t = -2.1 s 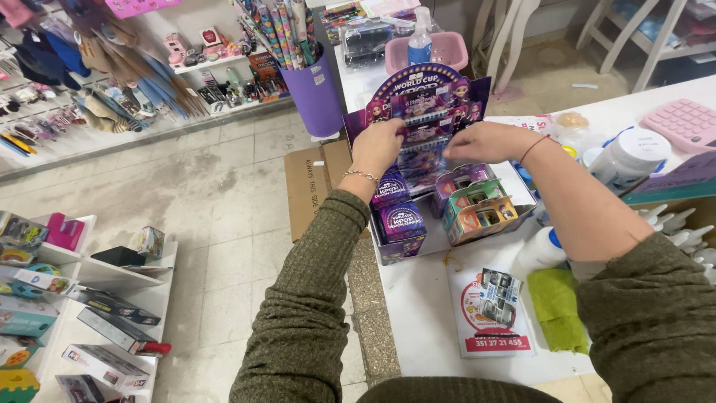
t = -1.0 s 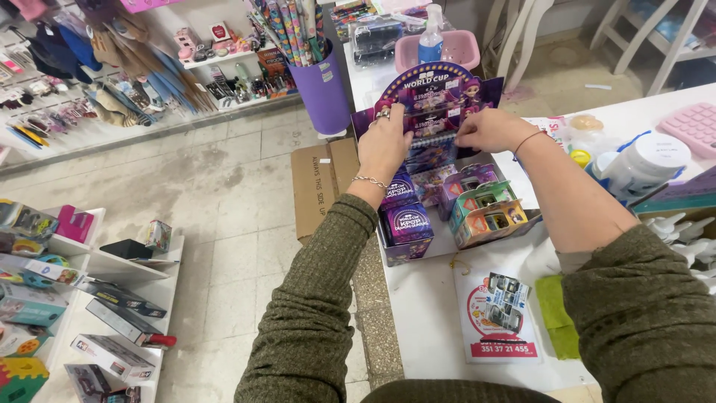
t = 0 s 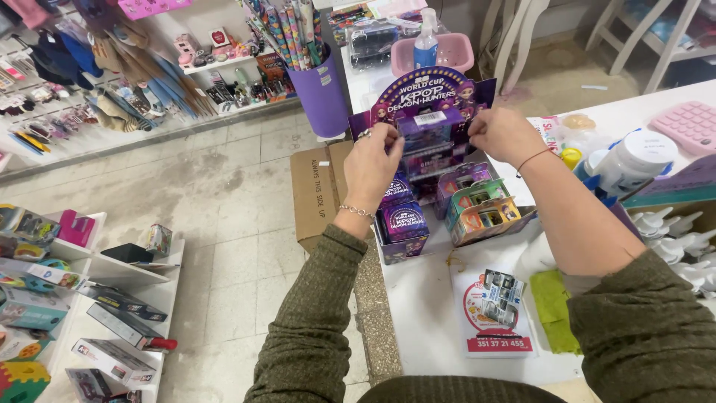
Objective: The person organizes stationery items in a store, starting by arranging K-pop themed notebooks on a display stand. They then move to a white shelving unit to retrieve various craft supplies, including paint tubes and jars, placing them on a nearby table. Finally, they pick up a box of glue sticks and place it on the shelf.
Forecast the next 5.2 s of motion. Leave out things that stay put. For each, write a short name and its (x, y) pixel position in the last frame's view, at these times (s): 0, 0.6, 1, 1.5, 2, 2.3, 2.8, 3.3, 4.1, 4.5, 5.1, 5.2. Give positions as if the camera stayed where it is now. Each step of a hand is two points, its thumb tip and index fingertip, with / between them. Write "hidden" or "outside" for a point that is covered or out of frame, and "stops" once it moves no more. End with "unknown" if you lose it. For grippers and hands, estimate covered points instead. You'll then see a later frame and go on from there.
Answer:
plastic strip pack of K-pop mini notebooks: (428, 143) (437, 154) (450, 148) (448, 97) (399, 94) (312, 202) (348, 224) (443, 309) (472, 349) (472, 344) (470, 338) (469, 334)
plastic strip pack of K-pop mini notebooks: (427, 128) (440, 114) (450, 103) (467, 86) (487, 83) (407, 206) (418, 261) (422, 288) (426, 317) (423, 307) hidden hidden
bunch of small colorful cartoon boxes: (479, 206) (479, 206) (479, 206) (479, 206) (479, 206) (479, 206) (479, 206) (479, 206) (463, 215) (443, 197) (422, 174) (425, 170)
left hand: (402, 140)/(393, 137) (428, 170)/(431, 159) (422, 141)/(422, 139) (416, 69)/(411, 45) outside (88, 81)/outside (275, 195)/(231, 138) (378, 262)/(354, 239) (440, 322)/(432, 298) (441, 316)/(434, 292) (439, 295)/(431, 274) (440, 295)/(430, 272)
right hand: (474, 139)/(475, 132) (502, 160)/(498, 151) (477, 152)/(477, 143) (511, 150)/(514, 146) (508, 172)/(524, 163) (508, 175)/(523, 164) (514, 176)/(522, 160) (499, 173)/(507, 154) (488, 243)/(442, 192) (449, 216)/(427, 172) (434, 199)/(406, 144) (430, 192)/(421, 132)

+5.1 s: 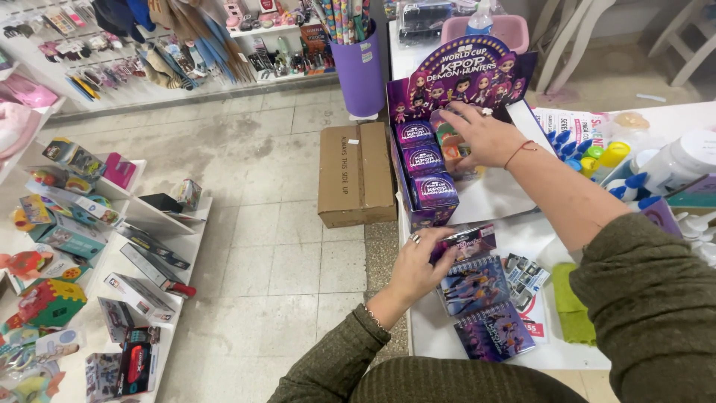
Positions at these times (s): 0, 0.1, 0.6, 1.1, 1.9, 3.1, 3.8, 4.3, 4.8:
plastic strip pack of K-pop mini notebooks: (479, 291) (478, 290) (476, 286) (496, 272) (545, 288) (456, 279) (475, 260) (528, 198) (494, 168)
bunch of small colorful cartoon boxes: (455, 143) (460, 139) (474, 156) stops
left hand: (456, 250)/(452, 231) (456, 252)/(450, 231) (451, 251)/(445, 232) (461, 286)/(453, 256) (481, 303)/(487, 277) (439, 289)/(439, 274) (463, 291)/(469, 268) (485, 200)/(477, 173) (463, 151)/(474, 146)
right hand: (463, 169)/(444, 112) (461, 161)/(462, 101) (487, 240)/(499, 232) (536, 253)/(532, 241) (568, 326)/(585, 292) (479, 262)/(471, 241) (536, 274)/(514, 258) (528, 211)/(542, 179) (501, 178)/(508, 150)

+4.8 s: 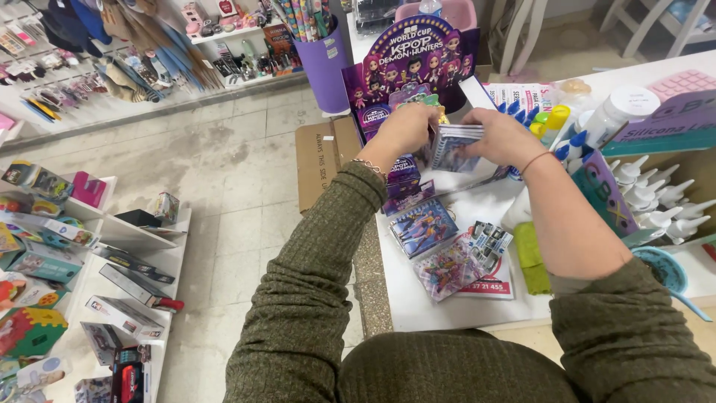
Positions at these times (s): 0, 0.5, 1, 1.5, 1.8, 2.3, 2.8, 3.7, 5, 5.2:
plastic strip pack of K-pop mini notebooks: (455, 146) (451, 158) (461, 140) (469, 90) (478, 81) (469, 108) (466, 104) (460, 107) stops
plastic strip pack of K-pop mini notebooks: (428, 237) (428, 237) (428, 237) (428, 237) (428, 237) (428, 237) (428, 237) (428, 237) (431, 249) (436, 253)
bunch of small colorful cartoon boxes: (416, 100) (416, 100) (416, 100) (416, 100) (416, 100) (416, 100) (416, 100) (421, 118) (422, 137) (422, 137)
left hand: (424, 132)/(434, 125) (441, 155)/(441, 133) (451, 126)/(453, 111) (464, 77)/(472, 57) (456, 76)/(466, 54) (457, 93)/(462, 86) (457, 88)/(455, 87) (438, 128)/(439, 125) (412, 258)/(392, 238) (415, 254)/(399, 239)
right hand: (462, 153)/(465, 126) (456, 166)/(447, 142) (498, 121)/(499, 113) (504, 117)/(498, 118) (503, 121)/(494, 123) (503, 119)/(500, 127) (504, 117)/(502, 125) (482, 121)/(481, 124) (445, 257)/(456, 234) (460, 281)/(470, 240)

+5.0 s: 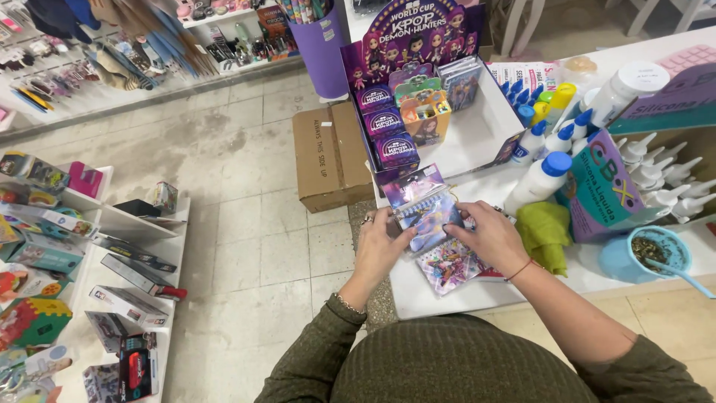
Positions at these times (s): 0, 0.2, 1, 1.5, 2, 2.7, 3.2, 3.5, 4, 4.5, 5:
plastic strip pack of K-pop mini notebooks: (432, 224) (437, 227) (475, 248) (476, 242) (464, 216) (461, 222) (482, 243) (475, 244) (472, 238) (484, 241) (498, 88)
left hand: (414, 232)/(394, 213) (417, 227)/(401, 214) (436, 231)/(463, 243) (456, 253)/(460, 226) (419, 215)/(424, 201) (409, 209)/(432, 205) (435, 222)/(444, 223) (453, 240)/(458, 228) (435, 221)/(432, 207) (452, 233)/(462, 218) (482, 82)/(492, 35)
right hand: (446, 230)/(456, 209) (461, 253)/(471, 213) (494, 263)/(505, 239) (496, 245)/(496, 215) (516, 245)/(508, 229) (510, 254)/(507, 231) (523, 260)/(513, 238) (501, 258)/(501, 226) (503, 251)/(495, 230) (501, 249)/(496, 220) (502, 96)/(510, 59)

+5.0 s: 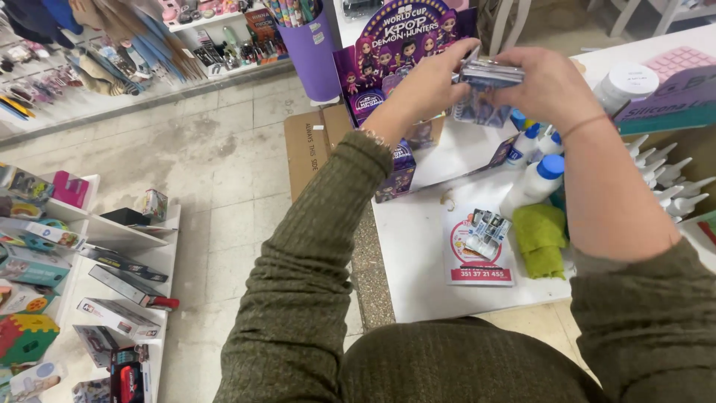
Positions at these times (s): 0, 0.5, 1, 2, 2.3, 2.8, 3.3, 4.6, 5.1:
plastic strip pack of K-pop mini notebooks: (487, 92) (465, 92) (460, 96) (455, 100) (452, 98) (464, 94) (467, 99) (460, 96) (460, 96)
left hand: (471, 87)/(480, 39) (448, 98)/(449, 80) (442, 94)/(440, 84) (431, 97)/(422, 91) (427, 102)/(419, 95) (451, 87)/(447, 90) (450, 80)/(451, 83) (491, 300)/(496, 288) (666, 371)/(666, 356)
right hand: (492, 100)/(498, 63) (477, 101)/(458, 79) (467, 91)/(461, 86) (470, 91)/(468, 84) (462, 96)/(464, 82) (482, 77)/(477, 76) (495, 81)/(487, 70) (528, 298)/(531, 282) (669, 351)/(669, 339)

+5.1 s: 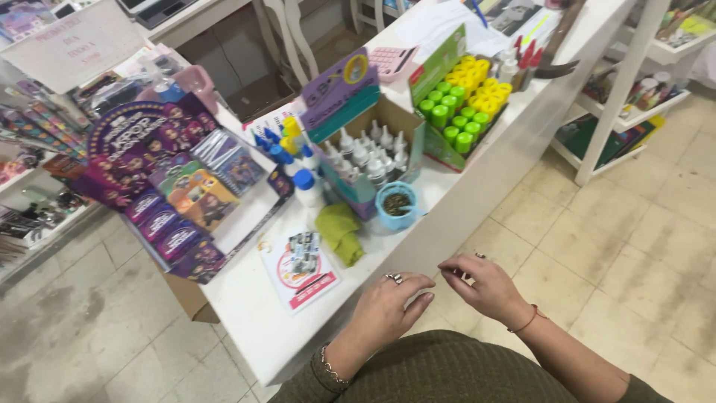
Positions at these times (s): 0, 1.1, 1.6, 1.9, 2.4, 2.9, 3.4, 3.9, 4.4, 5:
left hand: (431, 298)/(428, 287) (688, 116)/(686, 116) outside outside outside (715, 102)/(706, 97) (652, 121)/(641, 104) (659, 113)/(639, 98) (650, 106)/(638, 102) (649, 107)/(637, 103)
right hand: (447, 275)/(444, 267) (696, 140)/(687, 137) outside outside outside outside (648, 109)/(646, 99) (652, 104)/(647, 101) (650, 88)/(651, 76) (617, 94)/(619, 90)

